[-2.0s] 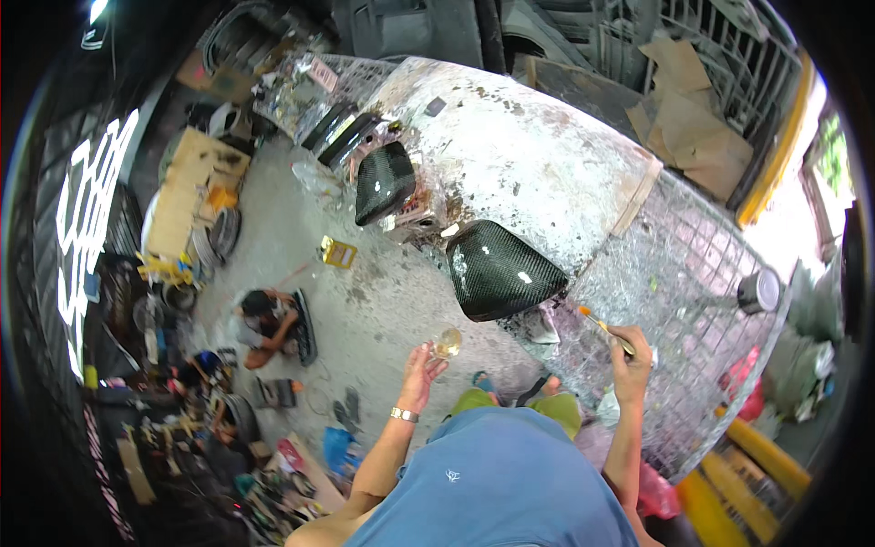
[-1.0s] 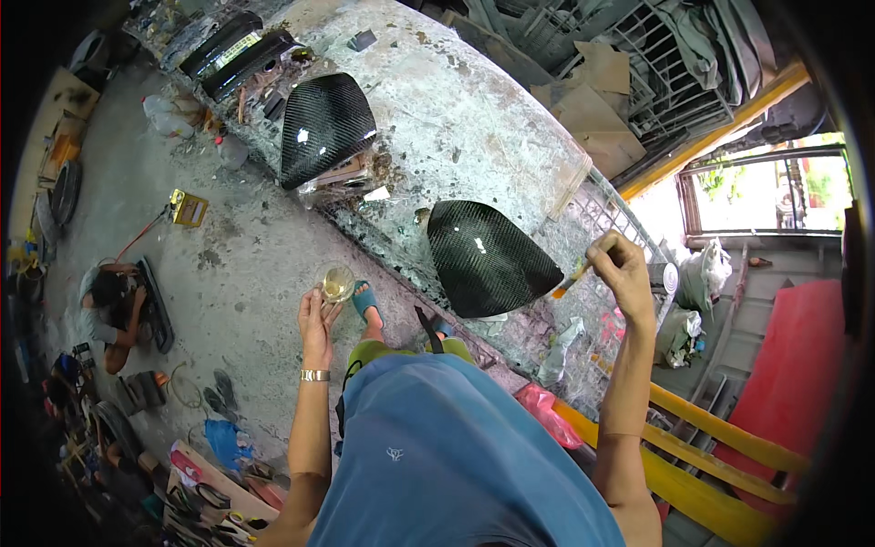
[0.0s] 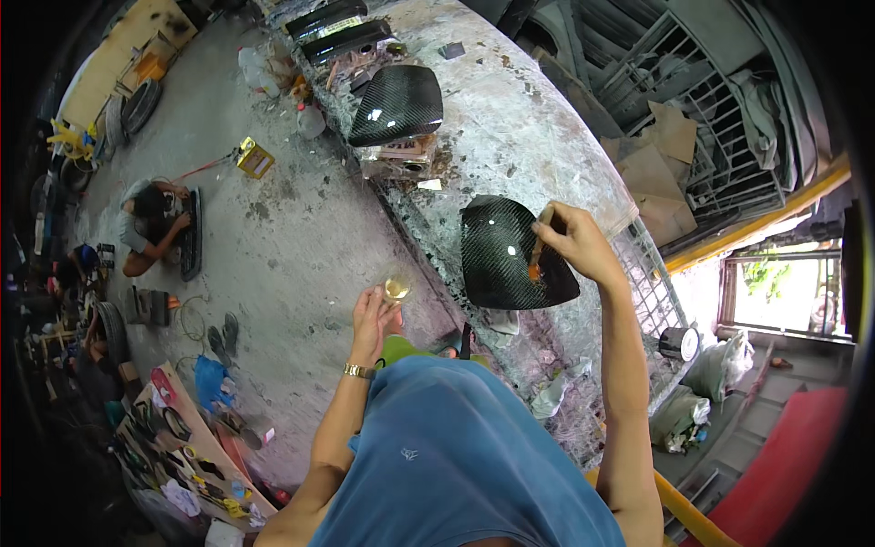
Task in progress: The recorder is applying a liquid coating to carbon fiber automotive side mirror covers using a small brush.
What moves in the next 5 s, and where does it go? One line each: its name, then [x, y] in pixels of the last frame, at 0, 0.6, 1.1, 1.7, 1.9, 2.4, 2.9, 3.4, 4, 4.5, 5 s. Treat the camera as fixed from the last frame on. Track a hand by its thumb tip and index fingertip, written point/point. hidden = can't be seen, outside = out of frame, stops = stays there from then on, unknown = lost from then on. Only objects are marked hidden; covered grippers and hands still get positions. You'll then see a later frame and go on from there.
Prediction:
small paintbrush with orange bristles: [540, 241] [479, 259] [479, 229] [498, 207] [495, 188] [499, 168] [573, 231] [612, 309] [556, 227] [553, 199] [581, 257]
small clear plastic cup of resin: [394, 287] [396, 271] [394, 265] [394, 250] [395, 247] [392, 246] [396, 246] [384, 275] [361, 304] [371, 264] [374, 266]
left hand: [376, 289]/[385, 284] [377, 273]/[386, 272] [373, 267]/[381, 265] [378, 248]/[384, 248] [380, 244]/[387, 244] [377, 245]/[383, 246] [378, 244]/[385, 247] [363, 271]/[373, 267] [340, 309]/[350, 305] [351, 260]/[358, 261] [357, 262]/[360, 263]
right hand: [537, 226]/[547, 234] [483, 279]/[483, 265] [481, 212]/[490, 215] [502, 187]/[512, 198] [493, 172]/[501, 181] [505, 158]/[509, 164] [585, 229]/[584, 232] [626, 307]/[622, 307] [562, 214]/[563, 219] [562, 199]/[558, 203] [591, 259]/[586, 259]

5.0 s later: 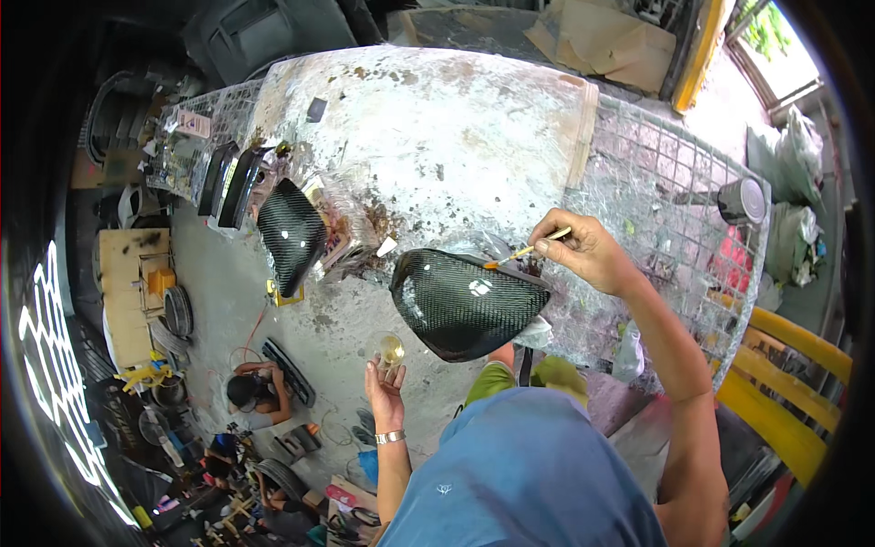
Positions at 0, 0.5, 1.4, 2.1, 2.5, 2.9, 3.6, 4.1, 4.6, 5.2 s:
small paintbrush with orange bristles: [526, 250] [597, 282] [451, 210] [581, 314] [578, 300] [570, 323] [555, 257] [571, 307] [560, 315] [513, 323]
small clear plastic cup of resin: [390, 351] [396, 356] [389, 383] [395, 386] [396, 388] [390, 386] [389, 401] [388, 398] stops
left hand: [370, 364]/[380, 354] [372, 369]/[383, 357] [364, 400]/[376, 387] [371, 402]/[382, 389] [373, 407]/[385, 396] [366, 405]/[377, 391] [367, 418]/[378, 405] [368, 415]/[380, 402] [363, 413]/[373, 400] [362, 410]/[373, 398]
right hand: [538, 245]/[536, 245] [612, 277]/[606, 276] [454, 200]/[460, 205] [595, 320]/[593, 313] [587, 315]/[589, 304] [576, 333]/[576, 324] [579, 246]/[571, 254] [574, 321]/[575, 310] [562, 321]/[562, 311] [518, 332]/[521, 324]

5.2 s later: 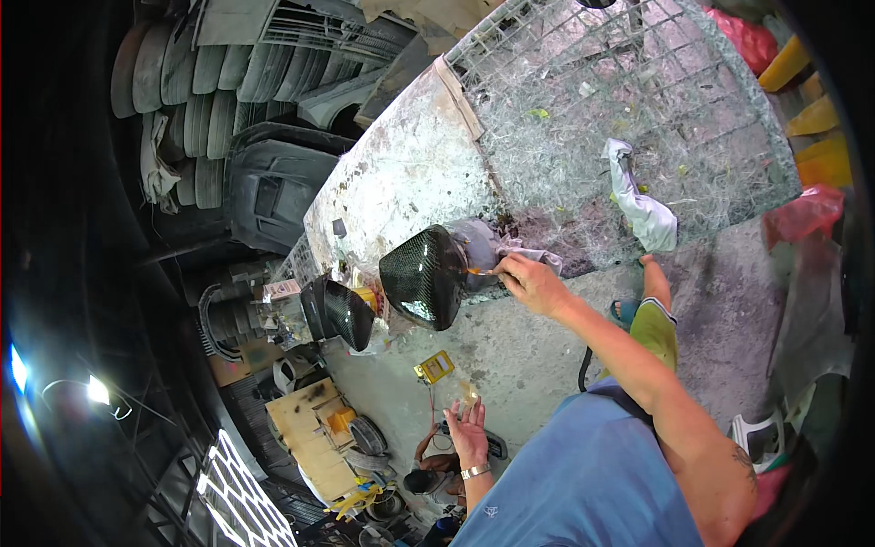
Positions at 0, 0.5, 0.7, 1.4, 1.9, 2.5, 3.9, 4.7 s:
small paintbrush with orange bristles: [492, 272] [474, 243] [490, 273] [490, 283] [472, 266] [469, 266] [480, 305] [495, 326]
small clear plastic cup of resin: [465, 391] [464, 392] [464, 393] [469, 398] [470, 401] [472, 402] [470, 406] [466, 410]
right hand: [503, 277]/[500, 268] [493, 255]/[489, 246] [503, 278]/[499, 269] [503, 293]/[499, 284] [491, 283]/[487, 272] [495, 289]/[493, 280] [495, 322]/[491, 313] [510, 335]/[504, 327]

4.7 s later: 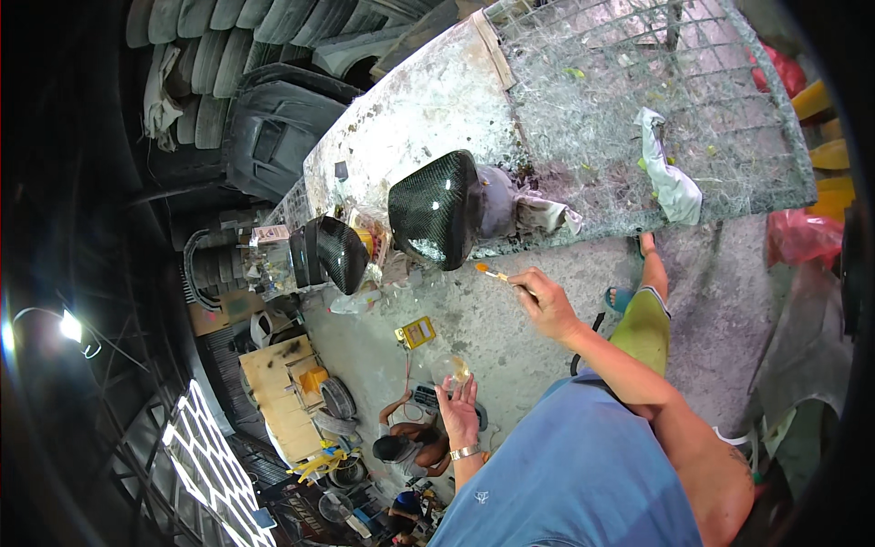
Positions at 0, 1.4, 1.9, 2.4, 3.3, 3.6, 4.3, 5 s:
small paintbrush with orange bristles: [505, 278] [568, 228] [547, 252] [526, 269] [448, 353] [453, 350] [449, 352] [441, 343]
small clear plastic cup of resin: [457, 372] [480, 350] [488, 368] [481, 390] [451, 433] [452, 433] stops
left hand: [436, 388]/[452, 378] [476, 369]/[484, 355] [482, 384]/[492, 370] [476, 404]/[484, 390] [444, 439]/[452, 427] stops
right hand: [520, 290]/[515, 279] [582, 220]/[572, 217] [555, 237]/[550, 239] [531, 257]/[529, 254] [446, 355]/[447, 346] [451, 352]/[452, 343] [448, 354]/[448, 346] [440, 342]/[441, 335]

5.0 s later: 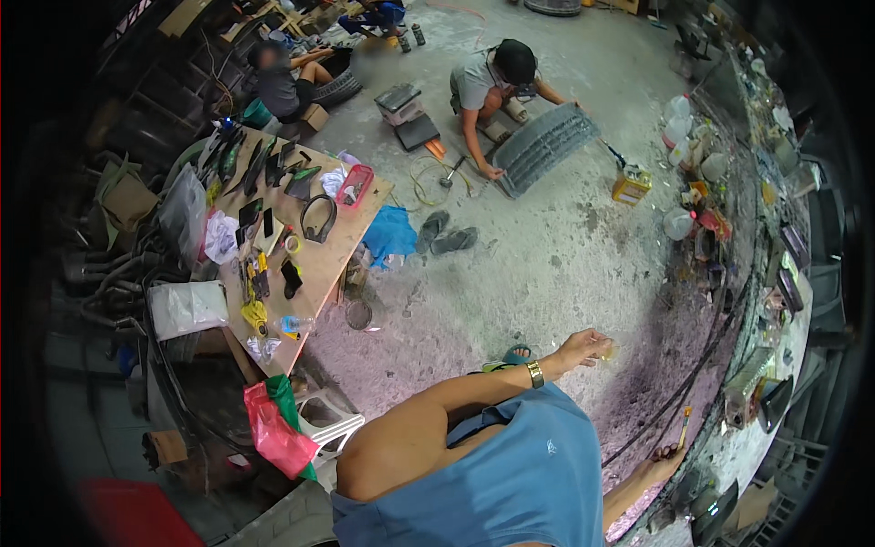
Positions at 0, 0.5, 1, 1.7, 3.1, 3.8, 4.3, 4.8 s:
small paintbrush with orange bristles: [684, 431] [682, 430] [679, 426] [677, 426] [681, 454] [731, 440] [745, 427] [745, 404]
small clear plastic cup of resin: [603, 350] [599, 354] [599, 353] [597, 351] [610, 362] [665, 352] [691, 349] [698, 347]
left hand: [609, 341]/[608, 342] [605, 344]/[604, 345] [602, 341]/[601, 343] [600, 340]/[599, 340] [610, 346]/[608, 348] [672, 335]/[664, 339] [701, 334]/[689, 336] [709, 331]/[697, 332]
right hand: [687, 450]/[687, 439] [685, 449]/[683, 439] [681, 448]/[680, 438] [680, 446]/[680, 436] [678, 466]/[680, 460] [726, 448]/[728, 441] [740, 429]/[744, 429] [732, 404]/[743, 409]

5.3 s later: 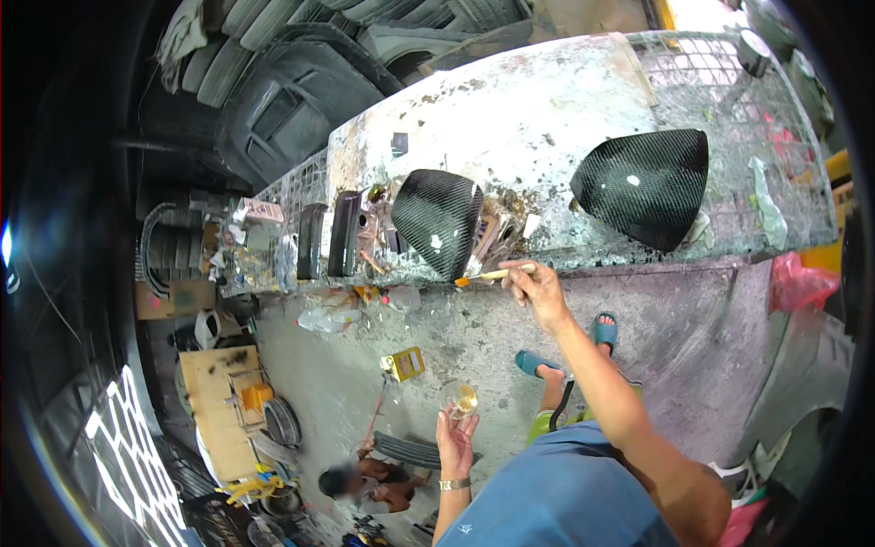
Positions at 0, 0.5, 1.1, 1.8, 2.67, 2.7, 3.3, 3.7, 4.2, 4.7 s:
small paintbrush with orange bristles: [495, 275] [512, 218] [499, 268] [503, 264] [502, 250] [501, 246] [493, 291] [494, 250] [481, 285] [480, 339]
small clear plastic cup of resin: [462, 401] [459, 406] [463, 400] [468, 397] [465, 396] [464, 395] [453, 392] [453, 390] [446, 383] [443, 367]
left hand: [441, 414]/[455, 404] [436, 421]/[450, 412] [438, 414]/[452, 406] [441, 412]/[457, 403] [440, 408]/[454, 399] [440, 408]/[454, 399] [429, 405]/[444, 397] [425, 405]/[442, 397] [417, 394]/[433, 387] [418, 374]/[432, 366]
right hand: [513, 271]/[502, 266] [528, 217]/[520, 212] [515, 272]/[506, 262] [523, 267]/[512, 261] [515, 255]/[507, 249] [515, 248]/[507, 242] [507, 291]/[497, 285] [498, 254]/[494, 246] [486, 291]/[480, 282] [495, 347]/[489, 333]

